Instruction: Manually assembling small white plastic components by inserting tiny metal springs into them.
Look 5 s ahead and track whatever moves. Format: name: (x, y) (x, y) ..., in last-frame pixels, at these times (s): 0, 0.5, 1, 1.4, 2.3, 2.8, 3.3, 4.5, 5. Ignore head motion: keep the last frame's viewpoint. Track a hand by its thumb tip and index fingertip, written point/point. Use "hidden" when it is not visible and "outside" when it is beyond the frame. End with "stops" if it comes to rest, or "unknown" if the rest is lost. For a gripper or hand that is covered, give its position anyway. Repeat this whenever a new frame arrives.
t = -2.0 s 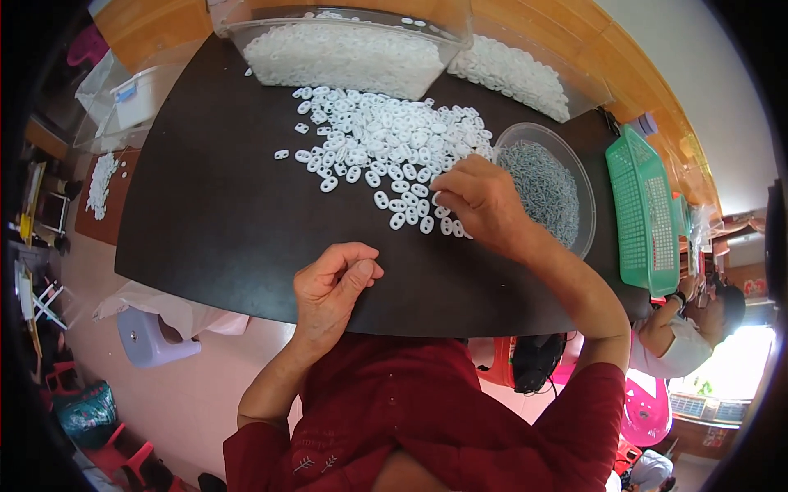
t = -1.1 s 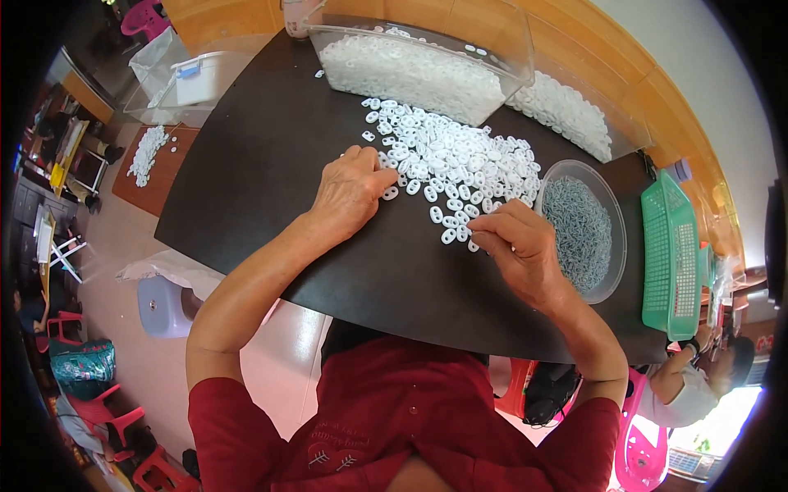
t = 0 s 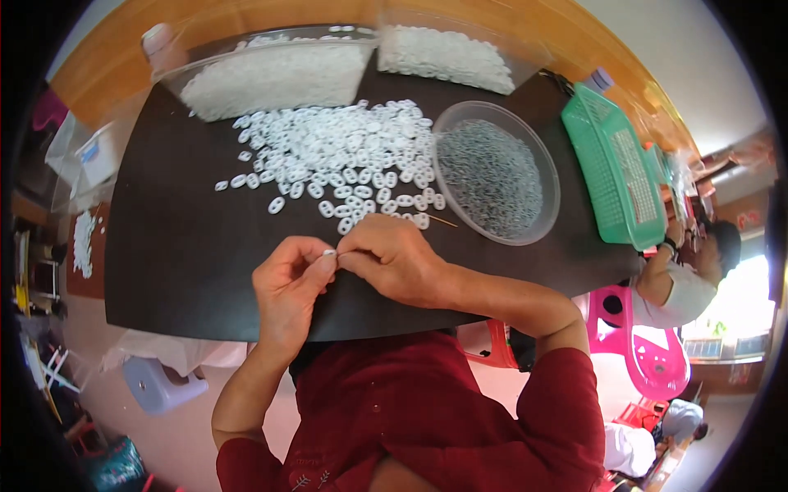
small white plastic slider insert: (329, 252) (336, 255) (343, 259) (348, 261) (344, 259) (342, 263) (344, 264) (334, 258) (328, 257)
tiny metal spring: hidden hidden hidden hidden (416, 214) (352, 262) (353, 263) (339, 254) (337, 252)
left hand: (334, 256)/(330, 252) (351, 274)/(349, 268) (348, 277)/(346, 270) (347, 263)/(348, 250) (345, 261)/(347, 253) (345, 264)/(347, 261) (350, 266)/(352, 262) (334, 263)/(335, 255) (326, 259)/(331, 249)
right hand: (348, 257)/(349, 255) (464, 194)/(463, 190) (456, 189)/(459, 189) (476, 172)/(475, 169) (428, 221)/(422, 201) (364, 261)/(353, 239) (363, 263)/(353, 245) (346, 256)/(338, 239) (347, 255)/(339, 244)

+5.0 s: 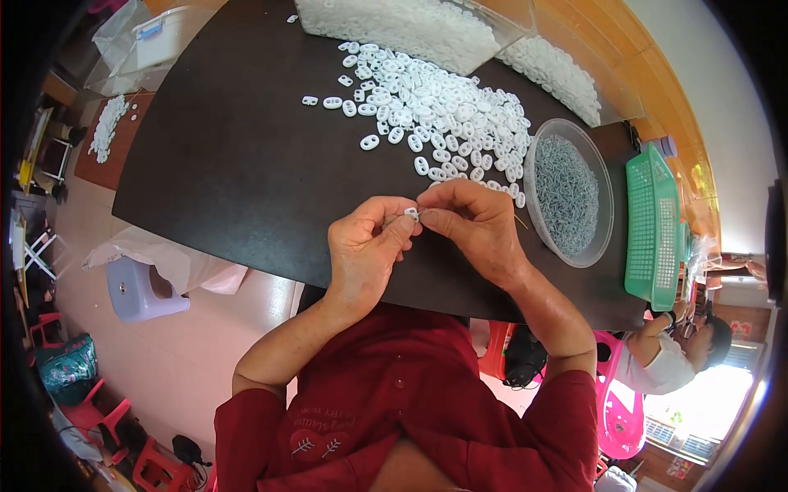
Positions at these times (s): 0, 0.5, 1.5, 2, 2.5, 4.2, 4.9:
small white plastic slider insert: (411, 214) (390, 210) (398, 206) (397, 210) (397, 213) (401, 210) (404, 210)
tiny metal spring: (419, 213) (402, 205) (409, 203) (406, 205) (403, 208) (406, 206) hidden
white oval two-hole plastic shell: (437, 173) (422, 163) (427, 191) (416, 199) (406, 205) (412, 196) (404, 200)
left hand: (410, 216)/(415, 207) (385, 212)/(392, 204) (394, 204)/(399, 198) unknown
right hand: (429, 219)/(423, 205) (430, 169)/(432, 161) (430, 200)/(420, 178) (423, 208)/(412, 191) (415, 212)/(409, 201) (422, 197)/(414, 184) (415, 204)/(407, 193)

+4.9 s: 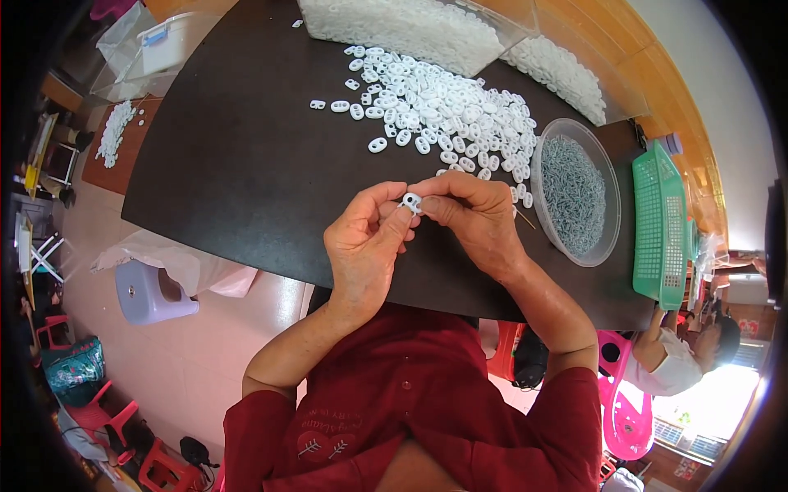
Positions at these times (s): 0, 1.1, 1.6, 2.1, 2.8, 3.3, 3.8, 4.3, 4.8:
small white plastic slider insert: (412, 212) (413, 209) (413, 214) (413, 220) (412, 232) stops
white oval two-hole plastic shell: (412, 202) (412, 198) (412, 201) (411, 210) (411, 222) stops
left hand: (405, 208)/(405, 188) (402, 204)/(402, 179) (403, 211)/(404, 183) (400, 221)/(402, 194) (402, 235)/(400, 206) (395, 236)/(395, 214) (393, 234)/(395, 214) (395, 231)/(398, 217) (394, 230)/(399, 219)
right hand: (423, 205)/(415, 194) (416, 219)/(417, 187) (413, 226)/(418, 193) (411, 231)/(418, 199) (410, 236)/(415, 206) (406, 236)/(414, 210) stops

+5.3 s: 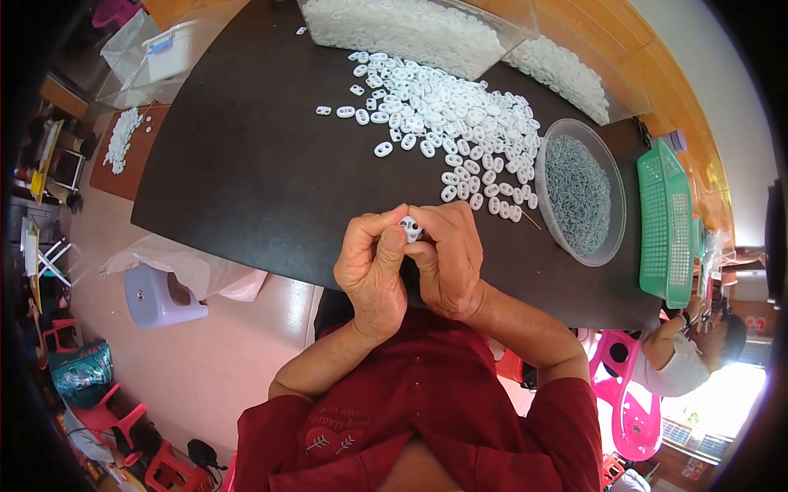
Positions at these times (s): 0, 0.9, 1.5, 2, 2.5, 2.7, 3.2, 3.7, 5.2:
white oval two-hole plastic shell: (411, 228) (415, 233) (419, 234) (409, 224) (463, 180) (601, 46) hidden hidden hidden
small white plastic slider insert: (302, 30) (302, 30) (302, 30) (302, 30) (302, 30) (302, 30) (302, 30) (302, 30) (293, 64)
left hand: (394, 230)/(401, 216) (399, 236)/(404, 223) (406, 235)/(409, 225) (391, 228)/(396, 207) (412, 230)/(400, 196) (394, 227)/(387, 200) (415, 229)/(412, 200) (468, 274)/(467, 247) (284, 72)/(289, 61)
right hand: (406, 241)/(416, 213) (408, 240)/(417, 218) (417, 237)/(422, 220) (411, 236)/(416, 212) (483, 181)/(482, 172) (607, 51)/(609, 42) (490, 175)/(492, 86) (440, 255)/(422, 164) (460, 292)/(440, 265)

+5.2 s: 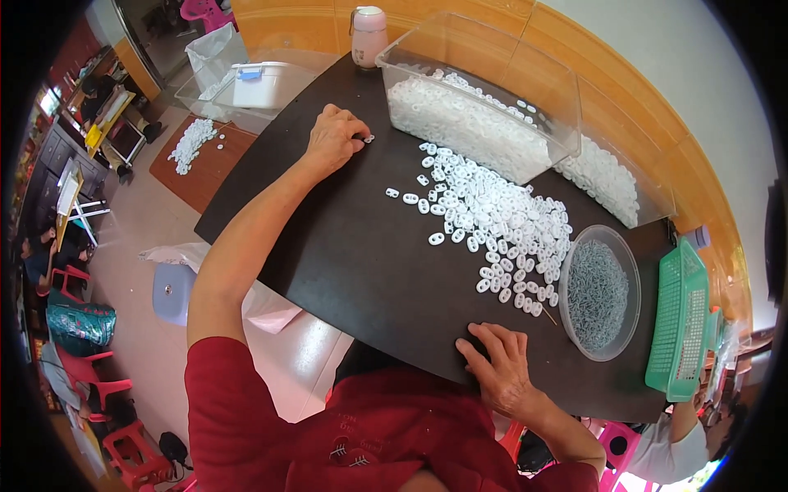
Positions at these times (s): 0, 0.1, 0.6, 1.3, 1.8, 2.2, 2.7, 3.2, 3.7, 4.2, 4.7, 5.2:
small white plastic slider insert: (393, 193) (393, 193) (393, 193) (393, 193) hidden hidden hidden hidden (490, 323) (486, 317) (480, 324) (478, 324)
tiny metal spring: hidden hidden hidden hidden hidden hidden hidden hidden (507, 325) (492, 324) (484, 326) (483, 326)
left hand: (359, 144)/(365, 134) (359, 147)/(364, 137) (365, 134)/(363, 125) (389, 189)/(397, 177) (378, 200)/(382, 190) (470, 317)/(462, 317) (481, 348)/(476, 344) (478, 347)/(475, 343) (483, 318)/(486, 317) (483, 322)/(486, 309) (480, 325)/(481, 318) (477, 324)/(478, 321)
right hand: (476, 369)/(464, 344) (478, 367)/(464, 343) (483, 371)/(465, 344) (460, 381)/(465, 339) (495, 362)/(511, 336) (528, 352)/(535, 345) (564, 298)/(568, 291) (567, 294)/(567, 293) (517, 328)/(520, 322) (500, 328)/(502, 311) (493, 327)/(496, 308) (492, 327)/(494, 309)

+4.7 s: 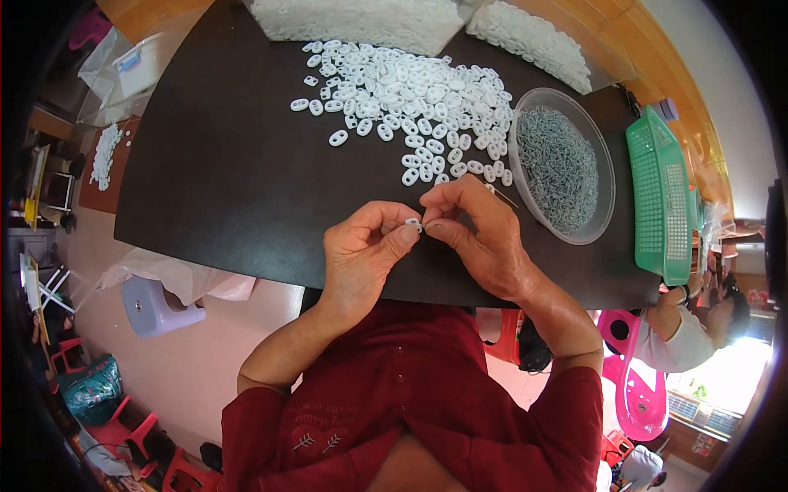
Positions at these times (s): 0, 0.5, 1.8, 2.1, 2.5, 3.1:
small white plastic slider insert: (412, 225) (411, 226) (409, 223) (404, 215) (399, 215) (375, 212)
tiny metal spring: (422, 226) (419, 227) hidden (411, 215) (401, 212) (384, 208)
left hand: (415, 226)/(417, 218) (413, 227)/(415, 222) (412, 226)/(409, 220) (409, 220)/(409, 211) (408, 217)/(407, 213) (379, 213)/(383, 203)
right hand: (435, 225)/(431, 200) (434, 226)/(429, 202) (424, 220)/(420, 201) (425, 215)/(423, 202) (416, 210)/(422, 207) (457, 166)/(461, 148)

